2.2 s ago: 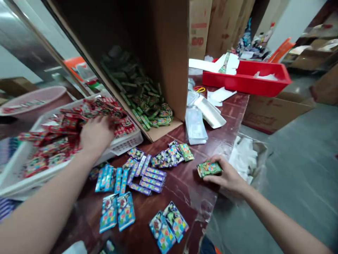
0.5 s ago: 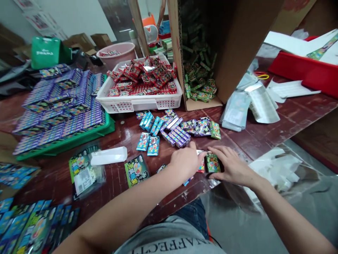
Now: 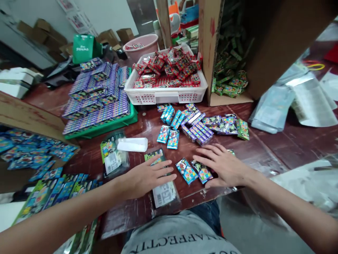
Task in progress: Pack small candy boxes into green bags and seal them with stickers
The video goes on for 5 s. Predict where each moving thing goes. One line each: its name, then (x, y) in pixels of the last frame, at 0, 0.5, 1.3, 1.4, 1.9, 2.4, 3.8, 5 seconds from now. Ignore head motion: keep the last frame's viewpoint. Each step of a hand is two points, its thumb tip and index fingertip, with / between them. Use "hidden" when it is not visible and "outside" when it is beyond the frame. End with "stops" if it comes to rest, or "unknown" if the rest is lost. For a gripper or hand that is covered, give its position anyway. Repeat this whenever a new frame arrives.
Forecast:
green candy box: (231, 152) (231, 152) (231, 152) (231, 152) (231, 152) (231, 152) (184, 159) (139, 141)
red candy box: (216, 160) (205, 156) (205, 156) (205, 156) (205, 156) (205, 156) hidden hidden
blue candy box: (186, 171) (182, 160) (177, 172) (178, 172) hidden hidden hidden hidden
purple candy box: (202, 171) (193, 163) (188, 171) (190, 169) (184, 172) hidden hidden hidden
green printed bag: (161, 181) (154, 186) (159, 179) (160, 179) (166, 179) (166, 175) (168, 174) (153, 182)
left hand: (155, 182)/(177, 179) (162, 197)/(155, 172) (167, 193)/(160, 165) (167, 192)/(161, 164) (172, 192)/(167, 164) (173, 187)/(170, 162) (173, 183)/(165, 160) (136, 165)/(141, 161)
right hand: (205, 190)/(192, 159) (186, 174)/(180, 151) (186, 190)/(177, 156) (193, 184)/(184, 154) (189, 185)/(180, 163) (211, 180)/(212, 146) (190, 163)/(188, 159) (140, 147)/(138, 140)

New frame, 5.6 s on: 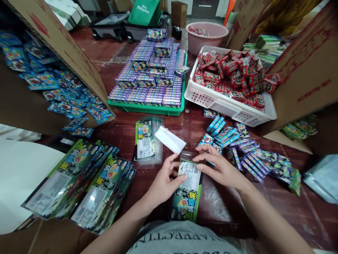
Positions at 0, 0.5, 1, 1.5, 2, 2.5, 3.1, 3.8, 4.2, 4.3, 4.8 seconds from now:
green printed bag: (187, 190) (188, 193) (187, 195) (189, 198) (190, 197) (178, 189) (179, 184) (185, 184) (189, 187) stops
small clear sticker: hidden hidden hidden hidden hidden hidden (175, 116) (199, 130) (197, 136) (191, 137) (191, 147)
left hand: (187, 177)/(180, 158) (180, 162)/(179, 157) (180, 169)/(180, 162) (186, 170)/(185, 168) (186, 174)/(186, 171) (179, 164)/(179, 161) (179, 161)/(178, 160) (182, 165)/(189, 162) (187, 165)/(192, 164) stops
right hand: (200, 167)/(196, 160) (200, 172)/(198, 163) (201, 171)/(200, 163) (200, 174)/(197, 172) (203, 177)/(200, 175) (163, 124)/(165, 124) (176, 118)/(175, 119) (201, 160)/(200, 135) (204, 162)/(199, 137) (200, 164)/(192, 140) (197, 165)/(192, 147)

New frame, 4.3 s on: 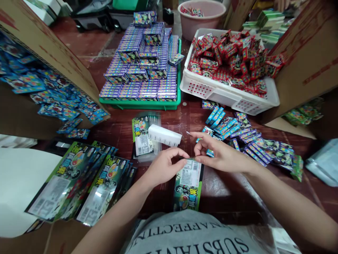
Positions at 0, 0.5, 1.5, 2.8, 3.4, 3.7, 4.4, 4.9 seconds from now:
green printed bag: (189, 185) (188, 186) (203, 191) (200, 204) (194, 205) (180, 206) (97, 187) (97, 187)
green printed bag: (143, 136) (143, 136) (143, 136) (143, 136) (143, 136) (143, 136) (146, 143) (173, 185)
small clear sticker: (188, 133) (188, 143) hidden hidden hidden hidden hidden hidden
left hand: (186, 161)/(189, 159) (187, 161)/(189, 159) (190, 178)/(186, 161) (195, 179)/(195, 176) (194, 178)/(194, 174) (164, 193)/(162, 175) (116, 203)/(120, 186) (175, 182)/(178, 165)
right hand: (198, 159)/(189, 136) (196, 160)/(189, 142) (216, 170)/(241, 148) (221, 177)/(222, 150) (204, 177)/(204, 171) (186, 168)/(181, 163) (159, 165)/(152, 163) (183, 188)/(177, 166)

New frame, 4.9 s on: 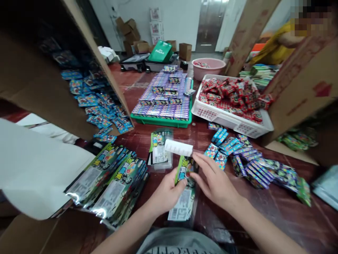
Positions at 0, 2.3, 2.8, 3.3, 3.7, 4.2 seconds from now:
green printed bag: (183, 188) hidden hidden (220, 179) (213, 195) (212, 196)

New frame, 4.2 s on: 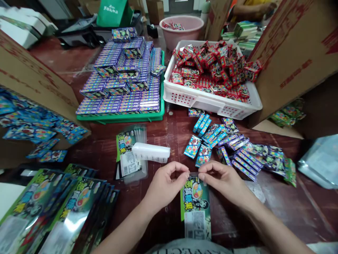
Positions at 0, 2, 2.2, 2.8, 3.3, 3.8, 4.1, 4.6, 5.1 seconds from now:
green printed bag: (195, 208) (180, 201) stops
blue candy box: (203, 156) (203, 156) (203, 156) (217, 175) (227, 185) (234, 191) (224, 187) (246, 194) (246, 194)
purple candy box: (224, 156) (224, 156) (228, 158) (240, 198) (259, 202) (247, 194) (232, 187) (250, 188) (250, 188)
green candy box: (290, 171) (290, 171) (290, 171) (290, 171) (290, 171) (290, 171) (298, 164) (293, 180) (288, 198)
right hand: (200, 175)/(199, 176) (234, 168)/(242, 145) (231, 180)/(229, 152) (237, 218)/(249, 185) (253, 203)/(262, 195) (257, 201)/(250, 186) (293, 180)/(306, 152) unknown

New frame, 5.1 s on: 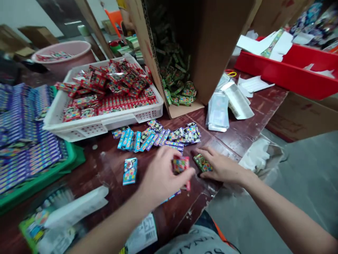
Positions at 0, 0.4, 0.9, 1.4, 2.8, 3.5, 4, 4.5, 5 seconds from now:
green printed bag: (138, 236) (138, 236) (138, 236) (138, 236) outside outside (118, 245) (129, 237) (142, 231)
blue candy box: (170, 197) (170, 197) (170, 197) (170, 197) (133, 248) (137, 243) hidden hidden hidden
purple candy box: (167, 183) (167, 183) (167, 183) (167, 183) (150, 236) (151, 225) (145, 237) (146, 223) hidden
green candy box: (203, 164) (206, 168) (216, 175) (207, 177) (192, 179) (192, 179) (192, 179) (192, 179) (186, 195)
red candy box: (181, 169) (196, 185) (196, 174) (196, 177) (187, 178) (187, 178) (187, 178) (183, 184) (179, 190)
left hand: (187, 162)/(178, 152) (203, 201)/(197, 171) (202, 185)/(197, 177) (194, 197)/(201, 171) outside/(121, 237) outside/(131, 223) (134, 253)/(126, 219) (145, 243)/(139, 211) (155, 243)/(150, 207)
right hand: (204, 175)/(195, 151) (210, 185)/(199, 158) (213, 187)/(208, 163) (207, 190)/(197, 161) (155, 241)/(139, 216) (171, 223)/(150, 203) (167, 234)/(146, 212) (176, 230)/(157, 194) (182, 208)/(172, 191)

